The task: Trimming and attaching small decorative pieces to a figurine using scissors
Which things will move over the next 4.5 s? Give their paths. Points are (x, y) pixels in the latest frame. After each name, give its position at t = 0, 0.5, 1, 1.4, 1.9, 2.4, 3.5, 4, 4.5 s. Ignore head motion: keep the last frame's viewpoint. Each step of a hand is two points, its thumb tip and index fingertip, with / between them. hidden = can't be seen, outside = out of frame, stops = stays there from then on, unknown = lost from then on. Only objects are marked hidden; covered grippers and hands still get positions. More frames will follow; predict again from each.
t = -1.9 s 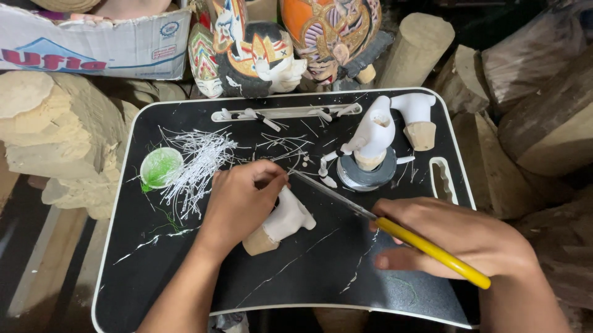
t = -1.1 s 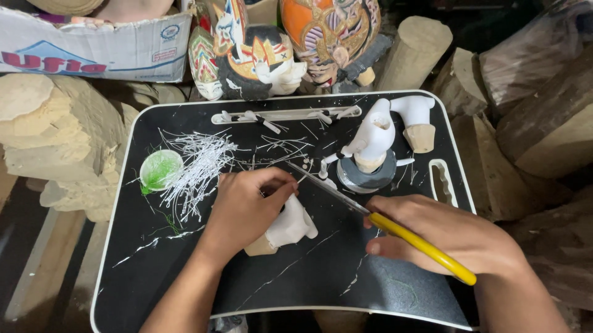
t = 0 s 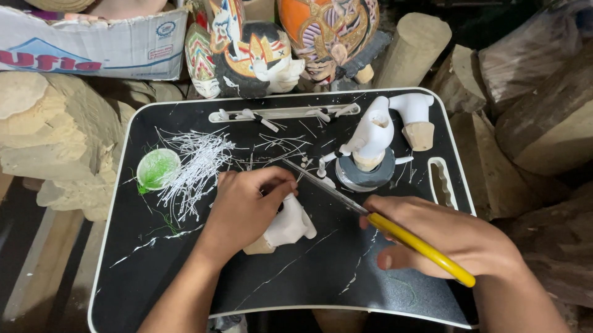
large scissors with yellow and red handles: (372, 218) (374, 218) (373, 218) (375, 216) (368, 207) (356, 221) (345, 245) stops
white figurine torso with wooden base: (283, 225) (284, 224) (284, 223) (285, 222) (282, 219) (282, 218) (295, 225) (294, 219) (294, 218)
left hand: (292, 182)/(297, 190) (291, 181)/(299, 188) (291, 180)/(299, 189) (290, 178)/(296, 190) (284, 178)/(291, 185) (282, 173)/(288, 184) (301, 189)/(306, 185) (303, 192)/(309, 182) (301, 189)/(301, 170)
right hand: (384, 264)/(365, 232) (386, 270)/(364, 233) (394, 273)/(369, 236) (386, 268)/(372, 236) (371, 249)/(361, 218) (330, 266)/(362, 218) (318, 204)/(313, 190) (308, 202)/(308, 180) (306, 199)/(305, 185)

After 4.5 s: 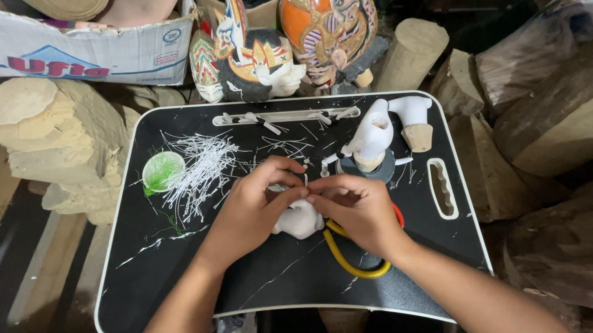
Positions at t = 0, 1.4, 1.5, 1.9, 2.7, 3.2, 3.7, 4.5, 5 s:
large scissors with yellow and red handles: (343, 244) (343, 244) (343, 244) (343, 244) (343, 244) (343, 244) (343, 244) (352, 227) (351, 215)
left hand: (303, 190)/(303, 171) (295, 187)/(297, 185) (293, 186)/(297, 187) (292, 186)/(293, 192) (290, 176)/(294, 181) (273, 166)/(281, 167) (315, 203)/(313, 181) (289, 185)/(292, 184) (291, 194)/(291, 191)
right hand: (308, 200)/(306, 186) (318, 192)/(320, 189) (317, 191)/(319, 189) (315, 190)/(317, 191) (309, 212)/(311, 174) (314, 209)/(316, 174) (354, 234)/(352, 203) (364, 244)/(359, 206) (351, 237)/(358, 207)

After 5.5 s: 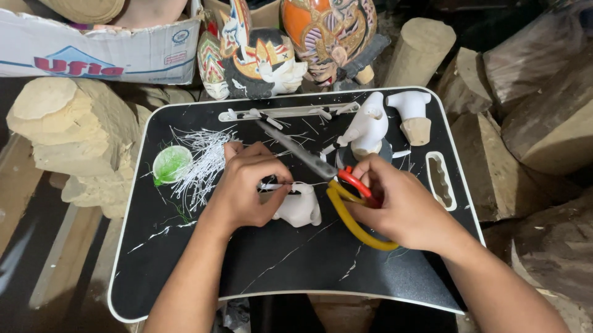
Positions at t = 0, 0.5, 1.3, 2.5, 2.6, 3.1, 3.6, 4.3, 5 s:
large scissors with yellow and red handles: (340, 181) (350, 176) (370, 187) (376, 207) (375, 207) (368, 203) (369, 199) (369, 196) (383, 182)
white figurine torso with wooden base: (296, 206) (298, 196) (291, 196) (291, 198) (291, 198) (291, 196) (293, 197) (295, 198) (296, 188)
left hand: (289, 187)/(285, 186) (285, 177)/(285, 174) (279, 169)/(277, 173) (275, 165)/(277, 167) (276, 164)/(276, 168) (280, 168)/(280, 172) (281, 170)/(283, 173) (279, 171)/(287, 173) (278, 172)/(277, 161)
right hand: (349, 213)/(357, 187) (346, 209)/(349, 176) (378, 228)/(381, 202) (425, 219)/(363, 228) (425, 215)/(364, 230) (409, 210)/(355, 227) (410, 199)/(344, 229) (401, 172)/(382, 233) (412, 188)/(382, 227)

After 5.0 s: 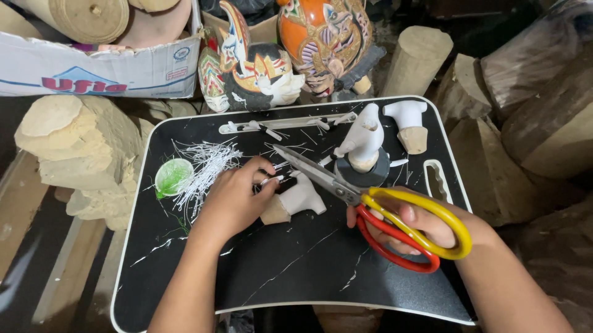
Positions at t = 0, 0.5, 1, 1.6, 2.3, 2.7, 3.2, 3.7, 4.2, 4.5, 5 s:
large scissors with yellow and red handles: (366, 201) (369, 195) (370, 192) stops
white figurine torso with wooden base: (293, 200) (297, 200) (307, 200) (298, 218) (287, 225) (288, 221) (286, 220) (286, 221) (295, 219) (293, 218) (288, 192)
left hand: (275, 184)/(274, 173) (273, 170)/(274, 152) (319, 201)/(298, 170) (313, 204)/(292, 179) (297, 213)/(293, 177) (290, 196)/(296, 182) (269, 193)/(281, 172) (270, 197)/(279, 181) (317, 232)/(307, 194) (312, 229)/(304, 197) (304, 204)/(296, 167)
right hand: (401, 202)/(376, 239) (399, 199)/(384, 234) (398, 201)/(384, 233) (403, 200)/(383, 226) (399, 200)/(381, 228) (400, 200)/(382, 227) (403, 204)/(383, 228) (406, 205)/(385, 228) (401, 206)/(385, 228) (399, 208)/(384, 228) (390, 208)/(380, 225)

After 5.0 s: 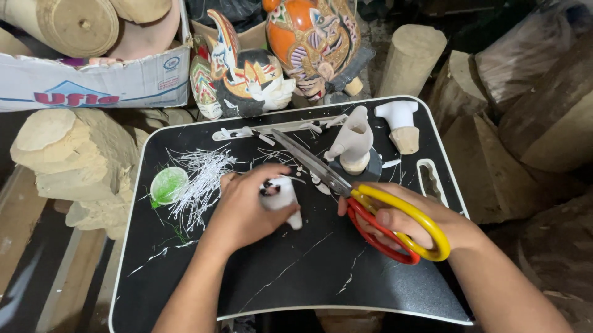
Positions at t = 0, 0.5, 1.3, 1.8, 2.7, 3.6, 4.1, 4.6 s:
large scissors with yellow and red handles: (356, 194) (345, 204) (341, 209) (344, 210) (344, 206) (345, 210) (346, 208) (352, 207)
white figurine torso with wooden base: (281, 198) (267, 181) (273, 184) (277, 186) (273, 184) stops
left hand: (296, 209)/(288, 173) (284, 186)/(265, 158) (292, 192)/(275, 165) (295, 195)/(280, 168) (292, 193)/(270, 166) (291, 194)/(268, 160) (295, 197)/(266, 161) (296, 200)/(267, 163)
right hand: (372, 214)/(367, 229) (341, 230)/(351, 236) (345, 236)/(334, 232) (346, 244)/(342, 230) (357, 241)/(337, 226) (348, 247)/(340, 228) (352, 247)/(341, 226) (370, 241)/(345, 230)

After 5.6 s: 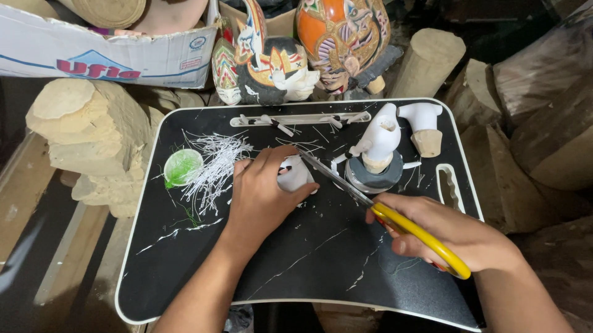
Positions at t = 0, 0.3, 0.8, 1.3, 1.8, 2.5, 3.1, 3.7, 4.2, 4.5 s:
white figurine torso with wooden base: (294, 175) (294, 175) (299, 188) (299, 185) (303, 193) (301, 188) (305, 169) (307, 173) stops
left hand: (314, 190)/(296, 154) (317, 194)/(285, 152) (287, 168)/(291, 159) (288, 166)/(290, 163) (296, 176)/(299, 176) (308, 197)/(304, 167) (312, 175)/(294, 152) (298, 161)/(293, 154) (294, 157)/(294, 158) (290, 154)/(292, 158)
right hand: (387, 244)/(369, 229) (393, 235)/(369, 229) (400, 242)/(367, 231) (391, 242)/(366, 231) (394, 240)/(364, 227) (392, 241)/(364, 227) (402, 239)/(366, 225) (402, 241)/(368, 226) (395, 241)/(369, 226) (415, 247)/(369, 225)

